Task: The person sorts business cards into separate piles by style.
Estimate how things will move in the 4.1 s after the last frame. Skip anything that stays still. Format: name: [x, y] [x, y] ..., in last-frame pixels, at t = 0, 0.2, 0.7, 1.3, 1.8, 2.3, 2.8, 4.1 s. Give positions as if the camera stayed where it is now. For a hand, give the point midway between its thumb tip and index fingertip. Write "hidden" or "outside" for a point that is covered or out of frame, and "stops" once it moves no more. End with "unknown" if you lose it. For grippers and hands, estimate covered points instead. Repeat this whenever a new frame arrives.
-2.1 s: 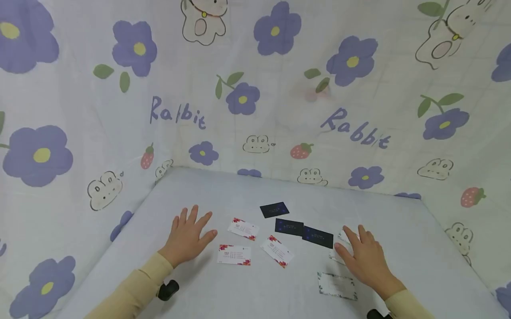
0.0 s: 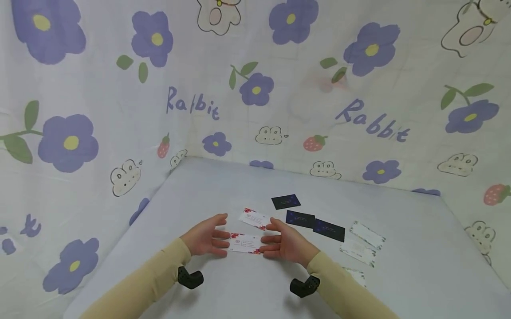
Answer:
white business card with red flowers: [245, 244] [246, 243] [243, 243] [243, 243] [249, 243] [268, 241] [269, 250] [270, 254]
left hand: [233, 215] [233, 215] [230, 213] [231, 214] [237, 216] [256, 214] [259, 220] [234, 198]
right hand: [271, 218] [271, 218] [271, 219] [270, 219] [276, 220] [293, 219] [293, 227] [333, 216]

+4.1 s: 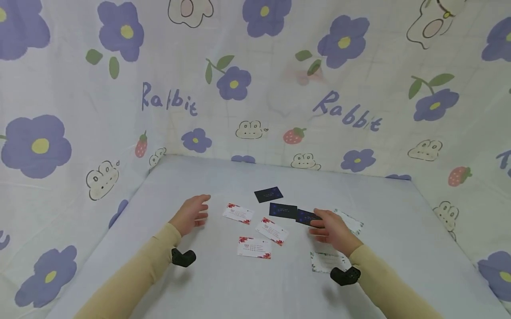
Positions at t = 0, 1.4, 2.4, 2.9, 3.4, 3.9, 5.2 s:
left hand: [216, 195] [259, 194] [267, 202] [265, 201] [262, 201] [262, 201] [256, 211]
right hand: [314, 207] [303, 213] [298, 214] [299, 210] [294, 215] [293, 218] [288, 216]

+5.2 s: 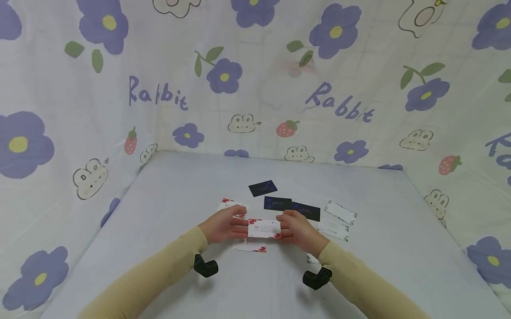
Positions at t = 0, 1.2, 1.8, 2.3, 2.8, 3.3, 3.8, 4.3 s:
white business card with red flowers: [264, 229] [250, 238] stops
left hand: [250, 206] [235, 212] [235, 214] [234, 213] [226, 207] [201, 197] [195, 195] [193, 195]
right hand: [283, 210] [270, 216] [270, 217] [271, 216] [287, 215] [316, 211] [332, 209] [335, 208]

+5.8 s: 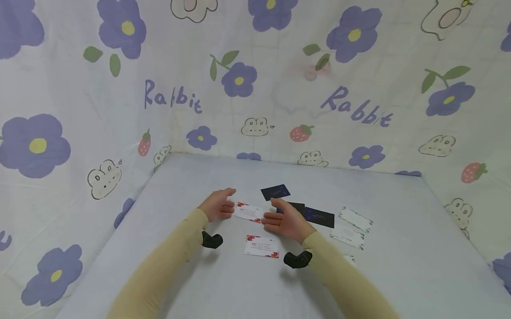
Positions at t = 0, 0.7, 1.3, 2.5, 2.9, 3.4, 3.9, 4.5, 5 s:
white business card with red flowers: [249, 213] [250, 213] [250, 210] [259, 223] [261, 234] [261, 244] [262, 245] stops
left hand: [239, 188] [239, 191] [240, 192] [246, 203] [247, 213] [247, 222] [248, 223] [248, 224] [239, 211]
right hand: [275, 197] [273, 196] [271, 193] [283, 205] [286, 214] [288, 220] [287, 223] [287, 224] [313, 219]

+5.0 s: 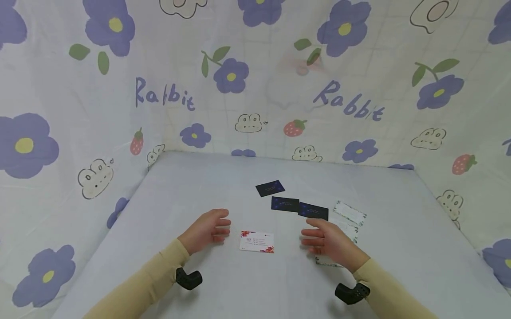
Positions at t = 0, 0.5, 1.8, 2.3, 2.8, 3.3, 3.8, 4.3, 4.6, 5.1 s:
black business card with blue pattern: [285, 204] [285, 204] [285, 204] [285, 204] [287, 203] [287, 205] [290, 217] [295, 241] stops
left hand: [234, 208] [229, 200] [259, 193] [273, 185] [276, 185] [276, 185] [275, 195] [278, 217] stops
right hand: [307, 214] [346, 216] [348, 206] [316, 189] [305, 189] [307, 189] [310, 200] [314, 221] stops

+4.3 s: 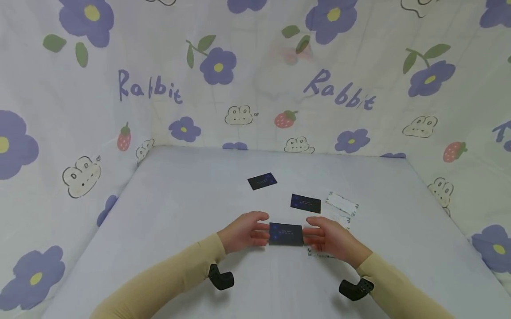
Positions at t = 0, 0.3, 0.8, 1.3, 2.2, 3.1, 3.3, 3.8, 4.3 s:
white business card with green leaf border: [319, 252] [319, 252] [319, 252] [319, 252] [338, 252] [348, 255] stops
left hand: [269, 211] [272, 213] [270, 214] [270, 215] [249, 203] [232, 202] [233, 202] [244, 195] [274, 184]
right hand: [306, 214] [309, 216] [307, 217] [307, 217] [321, 218] [336, 217] [335, 217] [334, 208] [326, 192]

